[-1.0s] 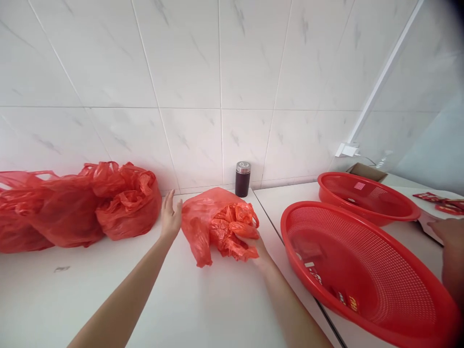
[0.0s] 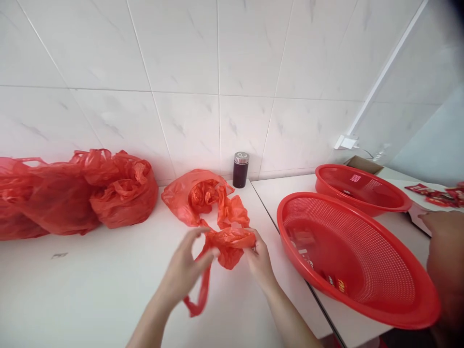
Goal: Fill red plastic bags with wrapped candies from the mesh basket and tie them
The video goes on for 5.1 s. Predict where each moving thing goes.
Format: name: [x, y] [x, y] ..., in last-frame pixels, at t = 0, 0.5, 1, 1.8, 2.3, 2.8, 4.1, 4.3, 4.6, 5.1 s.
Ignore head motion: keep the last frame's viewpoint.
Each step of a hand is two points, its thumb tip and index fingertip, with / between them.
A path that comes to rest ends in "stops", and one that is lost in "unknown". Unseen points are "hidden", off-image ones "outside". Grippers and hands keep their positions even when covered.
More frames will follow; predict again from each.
thin red plastic bag: [225, 246] [192, 301] [198, 295] [202, 279] [221, 321] [214, 322] outside [230, 345] outside [217, 316]
red mesh basket: [352, 256] [352, 256] [352, 256] [352, 256] [352, 256] [347, 251] [303, 255] stops
bunch of red wrapped candies: [304, 238] [304, 238] [304, 238] [304, 238] [304, 238] [304, 238] [278, 216] [278, 234] [261, 258] [225, 309]
left hand: [209, 243]/[206, 228] [166, 286]/[168, 302] [177, 306]/[184, 305] [204, 305]/[206, 286] [171, 332]/[180, 307] [156, 313]/[157, 281] [166, 330]/[161, 297] [176, 324]/[169, 292] [184, 323]/[174, 285] [172, 319]/[156, 280]
right hand: [241, 241]/[238, 234] [251, 245]/[253, 243] [221, 283]/[216, 258] [226, 281]/[223, 240] [270, 289]/[261, 257] [322, 303]/[311, 266] [279, 220]/[273, 218] [268, 221]/[260, 217] [228, 317]/[216, 325] [225, 291]/[207, 291]

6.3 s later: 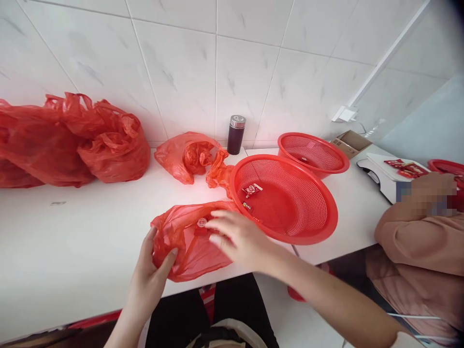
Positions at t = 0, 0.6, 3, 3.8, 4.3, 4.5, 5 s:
thin red plastic bag: [194, 242] [205, 239] [163, 216] [161, 241] [157, 225] [185, 227] [166, 228]
left hand: [177, 244]/[160, 224] [159, 241]/[160, 239] unknown
right hand: [217, 229]/[211, 219] [249, 189]/[246, 182] [244, 135]/[230, 137] [157, 178]/[145, 160] [178, 180]/[167, 172] [175, 190]/[165, 183] [192, 195]/[196, 208]

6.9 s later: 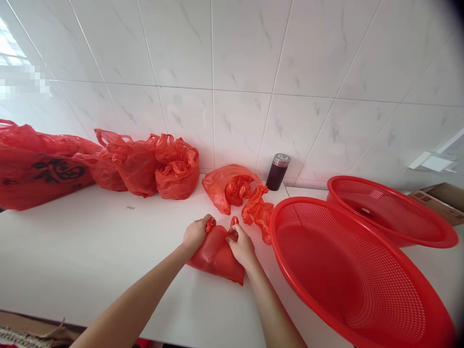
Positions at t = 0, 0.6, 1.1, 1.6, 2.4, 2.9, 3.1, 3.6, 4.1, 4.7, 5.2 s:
thin red plastic bag: [216, 253] [215, 255] [213, 260] [217, 261] [212, 260] [186, 270] [159, 291] [144, 276] [133, 284] [38, 245] [11, 249]
thin red plastic bag: [257, 211] [257, 211] [257, 211] [257, 211] [257, 211] [257, 211] [257, 211] [257, 211] [257, 211] [257, 211] [270, 212]
left hand: [209, 226]/[213, 227] [209, 217]/[211, 224] [211, 236]/[216, 228] [215, 230]/[220, 232] [195, 230]/[201, 239] [155, 235]/[162, 232] [183, 248]/[185, 235] [173, 228]/[178, 235] [165, 231]/[174, 233] [78, 215]/[76, 219] [107, 219]/[97, 207]
right hand: [228, 237]/[230, 236] [231, 233]/[234, 239] [233, 230]/[236, 227] [231, 235]/[228, 227] [247, 220]/[240, 216] [224, 218]/[216, 219] [202, 213]/[194, 216] [205, 234]/[201, 234] [197, 231]/[187, 230] [225, 240]/[224, 241] [260, 234]/[260, 236]

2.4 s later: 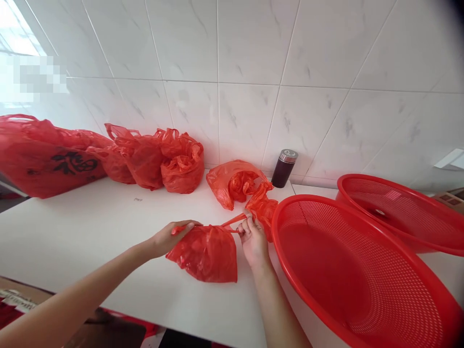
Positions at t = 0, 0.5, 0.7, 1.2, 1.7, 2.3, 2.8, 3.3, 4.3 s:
thin red plastic bag: [207, 253] [175, 260] [135, 278] [138, 264] [126, 271] [49, 229] [22, 232] stops
thin red plastic bag: [262, 206] [262, 206] [262, 206] [262, 206] [262, 206] [262, 206] [273, 210] [266, 241] [254, 272]
left hand: [195, 224]/[202, 232] [156, 226]/[164, 224] [183, 241]/[185, 228] [173, 220]/[178, 228] [165, 222]/[174, 226] [88, 205]/[86, 208] [114, 209]/[106, 198] [247, 232]/[245, 239] [215, 259]/[219, 237]
right hand: [248, 217]/[241, 212] [224, 213]/[215, 214] [201, 207]/[193, 209] [205, 228]/[202, 228] [197, 224]/[188, 223] [225, 235]/[225, 236] [262, 231]/[262, 233] [241, 254]/[236, 244] [271, 304]/[264, 259]

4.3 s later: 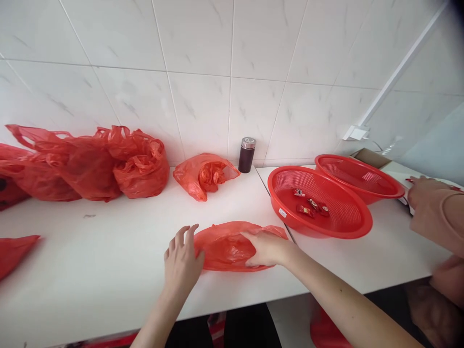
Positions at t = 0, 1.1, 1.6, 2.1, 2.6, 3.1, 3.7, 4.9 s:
thin red plastic bag: [233, 246] [228, 264] [234, 280] [233, 286] [229, 273] [232, 270] [232, 269] [221, 265]
red mesh basket: [319, 201] [314, 199] [290, 206] stops
bunch of red wrapped candies: [303, 203] [303, 203] [303, 203] [280, 213] [273, 207] [268, 201] [270, 208] [223, 246]
left hand: [196, 247]/[197, 228] [192, 257]/[195, 229] [195, 261]/[203, 239] [200, 263]/[201, 244] [200, 259]/[196, 239] [199, 256]/[196, 236] [201, 255]/[197, 236] [205, 259]/[186, 231]
right hand: [250, 265]/[240, 235] [300, 234]/[294, 213] [252, 203]/[252, 191] [268, 216]/[265, 207] [280, 220]/[271, 215] [263, 197]/[268, 193] [265, 203]/[266, 204] [230, 256]/[228, 252]

